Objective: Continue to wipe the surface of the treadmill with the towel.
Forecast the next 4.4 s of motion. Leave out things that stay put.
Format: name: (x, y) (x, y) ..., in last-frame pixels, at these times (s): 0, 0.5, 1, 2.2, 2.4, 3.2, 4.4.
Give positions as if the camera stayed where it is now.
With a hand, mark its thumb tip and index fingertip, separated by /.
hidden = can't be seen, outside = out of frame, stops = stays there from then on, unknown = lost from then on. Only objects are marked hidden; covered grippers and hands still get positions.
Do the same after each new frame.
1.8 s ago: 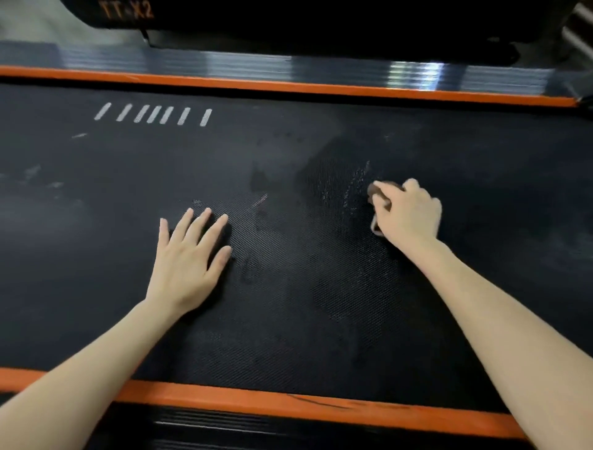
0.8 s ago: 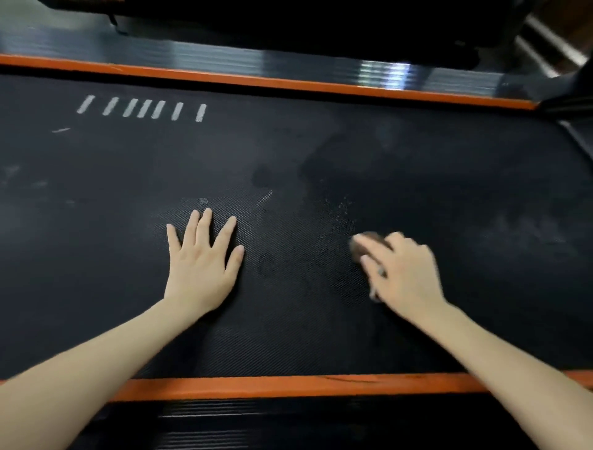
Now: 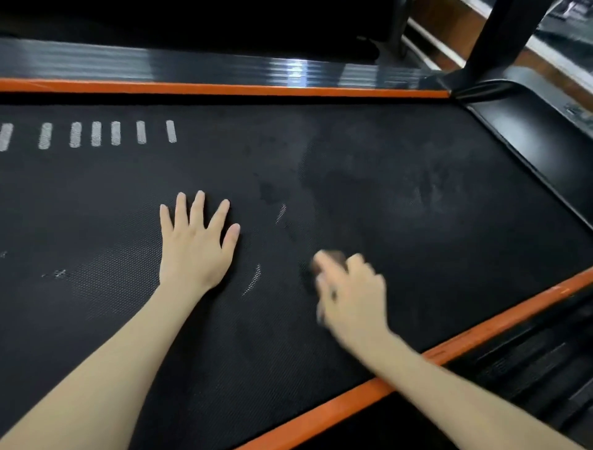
brown towel with light trim: (328, 271) (377, 213) (354, 166) (280, 107) (231, 116) (265, 213) (294, 249)
left hand: (233, 224)/(221, 201) (230, 199)/(214, 176) (230, 164)/(217, 148) (225, 164)/(219, 151) (223, 163)/(218, 149) (221, 166)/(218, 145) (211, 258)/(205, 231)
right hand: (324, 276)/(321, 258) (382, 207)/(383, 197) (357, 158)/(357, 153) (278, 102)/(286, 104) (231, 110)/(230, 99) (258, 217)/(257, 203) (292, 251)/(288, 237)

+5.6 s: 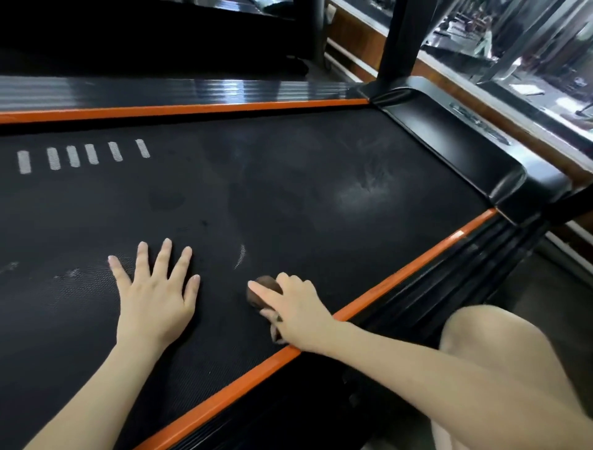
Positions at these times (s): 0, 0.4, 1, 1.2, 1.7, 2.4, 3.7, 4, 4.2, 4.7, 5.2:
brown towel with light trim: (265, 297) (264, 204) (239, 229) (235, 291) (199, 228) (224, 179) (183, 167) (176, 138) (161, 156) (130, 151) (189, 261)
left hand: (196, 277)/(182, 258) (195, 277)/(181, 259) (191, 272)/(179, 254) (166, 233)/(149, 221) (151, 217)/(135, 201) (124, 188)/(106, 175) (127, 191)/(110, 180) (127, 189)/(110, 179) (126, 192)/(110, 181) (119, 188)/(99, 173) (104, 212)/(97, 198)
right hand: (264, 304)/(254, 283) (264, 202)/(263, 191) (236, 235)/(227, 222) (241, 300)/(219, 289) (199, 234)/(188, 221) (222, 179)/(218, 171) (179, 166)/(176, 156) (173, 136)/(180, 131) (162, 160)/(163, 153) (130, 151)/(132, 147) (190, 265)/(188, 260)

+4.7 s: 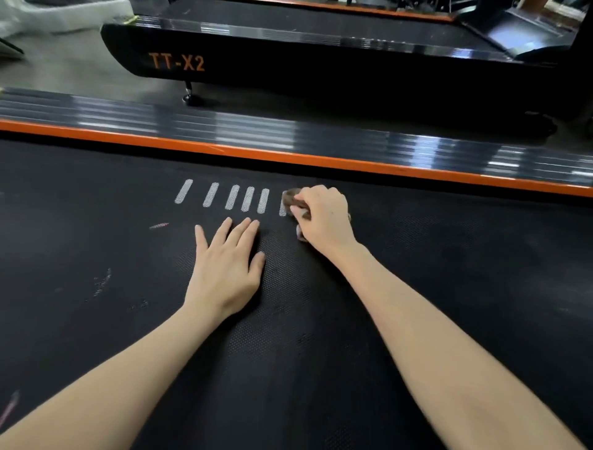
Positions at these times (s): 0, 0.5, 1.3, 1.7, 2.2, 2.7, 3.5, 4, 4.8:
brown towel with light trim: (296, 204) (292, 400) outside (252, 352) (223, 443) (196, 425) (260, 294) (190, 304) (283, 203)
left hand: (263, 251)/(257, 222) (235, 277)/(240, 254) (134, 443)/(149, 372) (138, 443)/(150, 372) (102, 434)/(130, 378) (83, 355)/(117, 309) (86, 293)/(107, 265) (103, 271)/(113, 241) (103, 273)/(112, 249)
right hand: (295, 205)/(301, 201) (291, 412)/(293, 396) outside (253, 368)/(261, 350) (281, 392)/(273, 355) outside/(183, 402) (243, 302)/(253, 284) (160, 334)/(168, 308) (273, 208)/(280, 195)

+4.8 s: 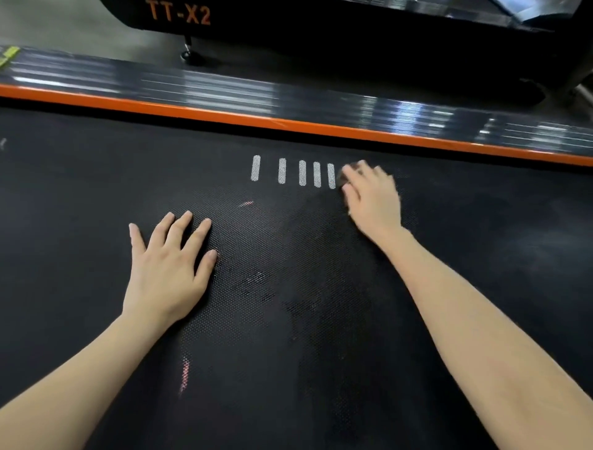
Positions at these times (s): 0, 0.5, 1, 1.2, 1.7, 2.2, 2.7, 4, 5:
brown towel with light trim: (352, 178) (343, 156) (289, 154) (274, 214) (268, 259) (266, 356) (308, 443) (287, 347) (194, 351)
left hand: (214, 250)/(203, 226) (213, 250)/(204, 226) (213, 250)/(205, 226) (213, 251)/(205, 227) (211, 248)/(205, 219) (209, 248)/(203, 220) (119, 339)/(130, 289) stops
right hand: (346, 183)/(346, 170) (339, 155)/(345, 148) (270, 156)/(277, 143) (252, 233)/(257, 211) (250, 281)/(251, 256) (248, 386)/(245, 345) outside/(285, 433) (273, 350)/(278, 321) (180, 359)/(183, 341)

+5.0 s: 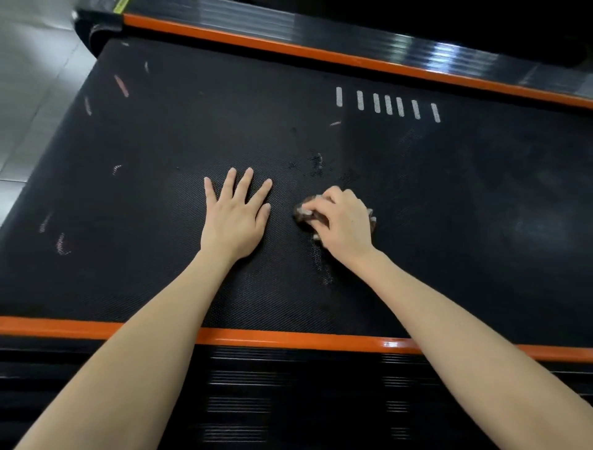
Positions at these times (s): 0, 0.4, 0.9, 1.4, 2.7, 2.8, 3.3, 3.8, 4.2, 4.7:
brown towel with light trim: (318, 215) (312, 202) (342, 265) (343, 143) (354, 141) (358, 126) (368, 125) (376, 132) (376, 132) (364, 88)
left hand: (268, 202)/(266, 178) (267, 202)/(266, 178) (268, 202)/(265, 179) (267, 156)/(261, 134) (267, 157)/(260, 143) stops
right hand: (310, 218)/(307, 211) (305, 200)/(303, 198) (320, 297)/(305, 270) (328, 145)/(322, 143) (338, 146)/(334, 150) (342, 118)/(341, 126) (347, 118)/(345, 126) (358, 126)/(353, 131) (357, 122)/(352, 124) (350, 85)/(355, 72)

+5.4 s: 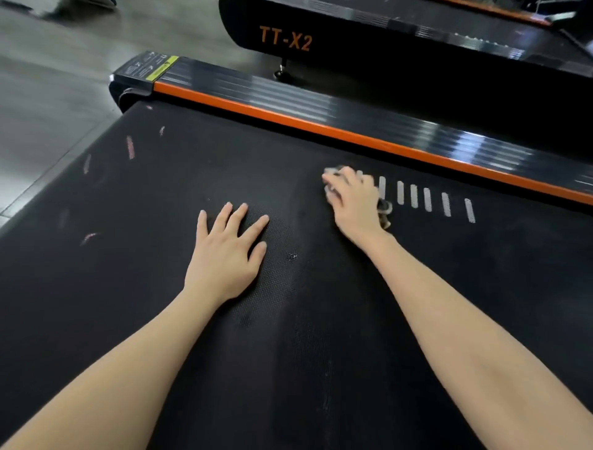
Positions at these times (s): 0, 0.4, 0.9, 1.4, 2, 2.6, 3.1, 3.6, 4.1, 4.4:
brown towel with light trim: (347, 190) (315, 302) outside outside (249, 374) (278, 357) (343, 264) (280, 340) (220, 359) (246, 294)
left hand: (263, 241)/(263, 215) (254, 239)/(257, 216) (207, 313)/(217, 274) (205, 310)/(217, 275) (202, 319)/(218, 273) (203, 310)/(206, 266) (206, 312)/(208, 265) (167, 243)/(179, 219) (158, 218)/(171, 191) (158, 210)/(170, 187)
right hand: (329, 188)/(325, 175) (320, 318)/(300, 307) outside outside/(213, 431) (218, 380)/(215, 363) (244, 361)/(239, 344) (322, 242)/(325, 233) (255, 342)/(253, 331) (191, 362)/(190, 343) (219, 276)/(228, 267)

